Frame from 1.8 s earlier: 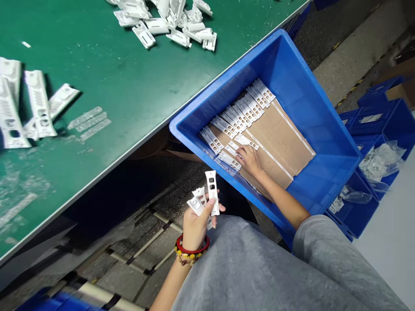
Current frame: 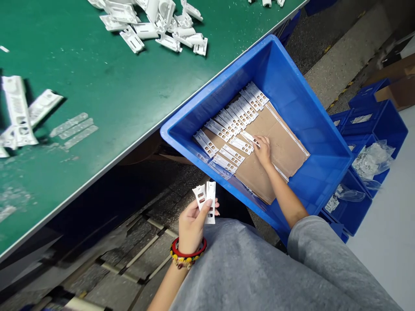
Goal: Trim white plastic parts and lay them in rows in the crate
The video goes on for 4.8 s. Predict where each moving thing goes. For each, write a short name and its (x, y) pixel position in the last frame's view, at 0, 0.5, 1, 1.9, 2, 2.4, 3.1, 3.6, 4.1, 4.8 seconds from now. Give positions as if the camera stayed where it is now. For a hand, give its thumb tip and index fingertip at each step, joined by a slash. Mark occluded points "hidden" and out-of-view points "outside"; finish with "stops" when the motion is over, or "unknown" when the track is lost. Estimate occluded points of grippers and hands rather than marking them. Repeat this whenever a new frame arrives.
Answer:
white slotted plastic strip: (211, 202) (213, 202) (213, 203) (226, 202) (231, 194) (260, 134) (272, 130) (252, 134) (249, 137) (253, 139)
white slotted plastic strip: (200, 197) (203, 197) (203, 197) (209, 209) (204, 204) (200, 204) (205, 207) (204, 208) (207, 205) (234, 186)
left hand: (212, 201)/(213, 199) (214, 201)/(215, 198) (214, 201)/(216, 199) (223, 205)/(226, 207) (217, 202)/(223, 207) (202, 202)/(211, 198) (205, 202)/(216, 202) (204, 203)/(215, 202) (208, 201)/(217, 197) (220, 205)/(227, 206)
right hand: (255, 143)/(251, 136) (244, 149)/(243, 145) (243, 151)/(242, 147) (222, 197)/(220, 198) (233, 182)/(232, 183) (266, 138)/(265, 139) (279, 130)/(275, 126) (252, 139)/(252, 134) (250, 143)/(248, 141) (243, 173)/(241, 169)

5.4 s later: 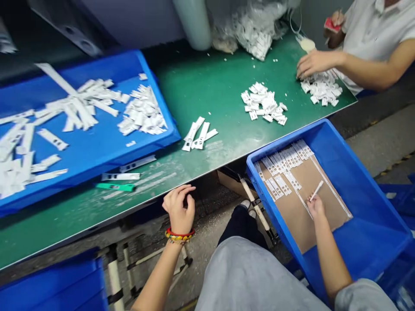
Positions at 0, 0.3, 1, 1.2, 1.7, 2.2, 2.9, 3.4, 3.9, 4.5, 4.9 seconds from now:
white slotted plastic strip: (316, 192) (321, 193) (305, 214) (257, 189) (204, 175) (152, 161) (121, 201) (258, 221) (340, 240) (306, 175) (296, 171)
bunch of white plastic strips: (198, 135) (198, 135) (200, 163) (200, 170) (128, 178) (128, 177) (112, 202) (230, 210) (296, 232) (270, 219) (265, 218)
white slotted plastic strip: (137, 163) (137, 163) (137, 163) (137, 163) (144, 168) (138, 168) hidden hidden hidden hidden hidden
left hand: (193, 194)/(198, 188) (211, 153)/(199, 137) unknown
right hand: (312, 191)/(315, 193) (318, 193)/(319, 197) (298, 205)/(296, 211) (247, 185)/(243, 184) (159, 169)/(153, 161) (156, 164)/(162, 160) (127, 206)/(140, 203) (246, 222)/(245, 212) (321, 236)/(314, 228) (309, 180)/(304, 178) (299, 173)/(297, 173)

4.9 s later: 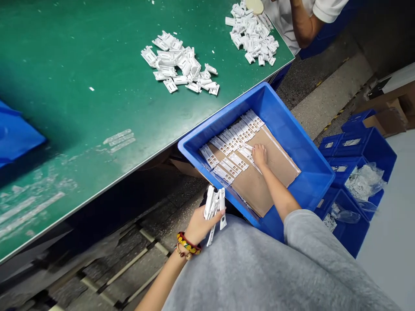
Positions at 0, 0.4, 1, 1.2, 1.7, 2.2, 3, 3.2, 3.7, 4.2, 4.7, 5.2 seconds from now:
bunch of white plastic strips: (215, 208) (216, 208) (215, 206) (220, 203) (214, 206) (216, 204) (214, 206) (214, 206) (208, 202) (213, 201) (217, 197) (218, 193)
white slotted plastic strip: hidden hidden (223, 208) (230, 208) (255, 145) (253, 145) (251, 147) (251, 148) (253, 151) stops
white slotted plastic strip: hidden hidden hidden hidden hidden hidden hidden hidden (229, 210) (261, 146) stops
white slotted plastic strip: hidden hidden hidden hidden hidden hidden hidden hidden hidden hidden (225, 203) (242, 186)
left hand: (225, 211)/(222, 213) (227, 211)/(221, 216) (225, 208)/(220, 215) (233, 208)/(226, 213) (228, 202)/(224, 202) (227, 200)/(226, 201) (226, 203)/(224, 203) (225, 203)/(225, 203) (224, 202)/(226, 198) (218, 197)/(218, 199) (227, 195)/(223, 197) (235, 193)/(228, 196)
right hand: (254, 149)/(252, 149) (249, 152)/(250, 151) (243, 160)/(243, 159) (228, 194)/(226, 191) (257, 144)/(254, 141) (258, 147)/(255, 145) (252, 151)/(254, 150) (252, 151)/(253, 151) (228, 189)/(235, 192) (261, 149)/(260, 149) (257, 145)/(259, 143) (251, 169)/(242, 174)

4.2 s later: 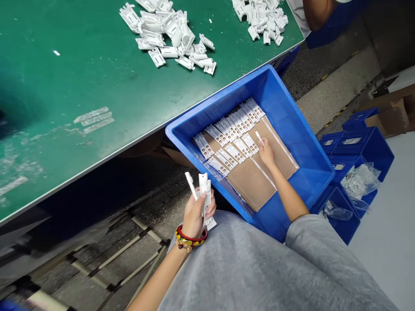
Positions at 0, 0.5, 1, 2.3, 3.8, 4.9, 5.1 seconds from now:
bunch of white plastic strips: (203, 194) (208, 191) (209, 187) (212, 193) (217, 188) (221, 201) (221, 199)
white slotted plastic strip: hidden (216, 197) (237, 180) (260, 137) stops
white slotted plastic strip: hidden hidden hidden (222, 192) (262, 130) stops
left hand: (209, 190)/(210, 193) (220, 189)/(216, 190) (228, 187)/(221, 190) (227, 192)/(227, 192) (224, 193)/(228, 200) (229, 201)/(230, 200) (229, 201)/(230, 200)
right hand: (259, 141)/(258, 142) (256, 138)/(257, 135) (247, 162)/(237, 167) (239, 156)/(236, 156) (223, 184)/(221, 184) (265, 124)/(263, 121) (264, 124)/(266, 116)

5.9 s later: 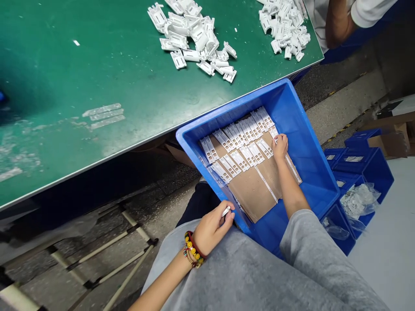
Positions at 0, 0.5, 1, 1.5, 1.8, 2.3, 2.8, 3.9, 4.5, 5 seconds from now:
bunch of white plastic strips: (226, 212) (225, 213) (222, 213) (222, 218) stops
white slotted plastic strip: (266, 148) (266, 148) (266, 148) (264, 145) (268, 140) (271, 140) stops
left hand: (233, 214)/(234, 214) (232, 215)/(234, 213) (227, 207)/(238, 203) (227, 203)/(238, 200) stops
right hand: (275, 140)/(274, 140) (274, 141)/(273, 141) (273, 148)/(272, 147) (264, 149)/(266, 147) (268, 144)/(270, 143) (271, 142)/(273, 142) (260, 151)/(260, 152) (256, 154)/(257, 155) (263, 152)/(263, 152) (266, 149)/(264, 148)

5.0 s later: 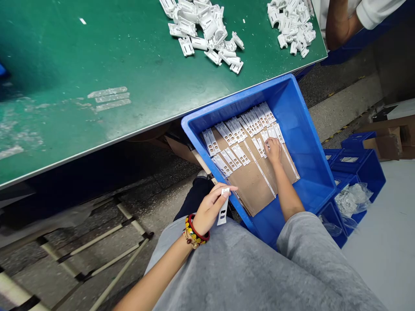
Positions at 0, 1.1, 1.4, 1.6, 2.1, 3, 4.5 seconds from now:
right hand: (267, 145)/(264, 144) (266, 149)/(262, 142) (260, 151)/(259, 147) (258, 149)/(257, 146) (246, 156)/(245, 156) (236, 161)/(238, 160) (224, 170)/(222, 168)

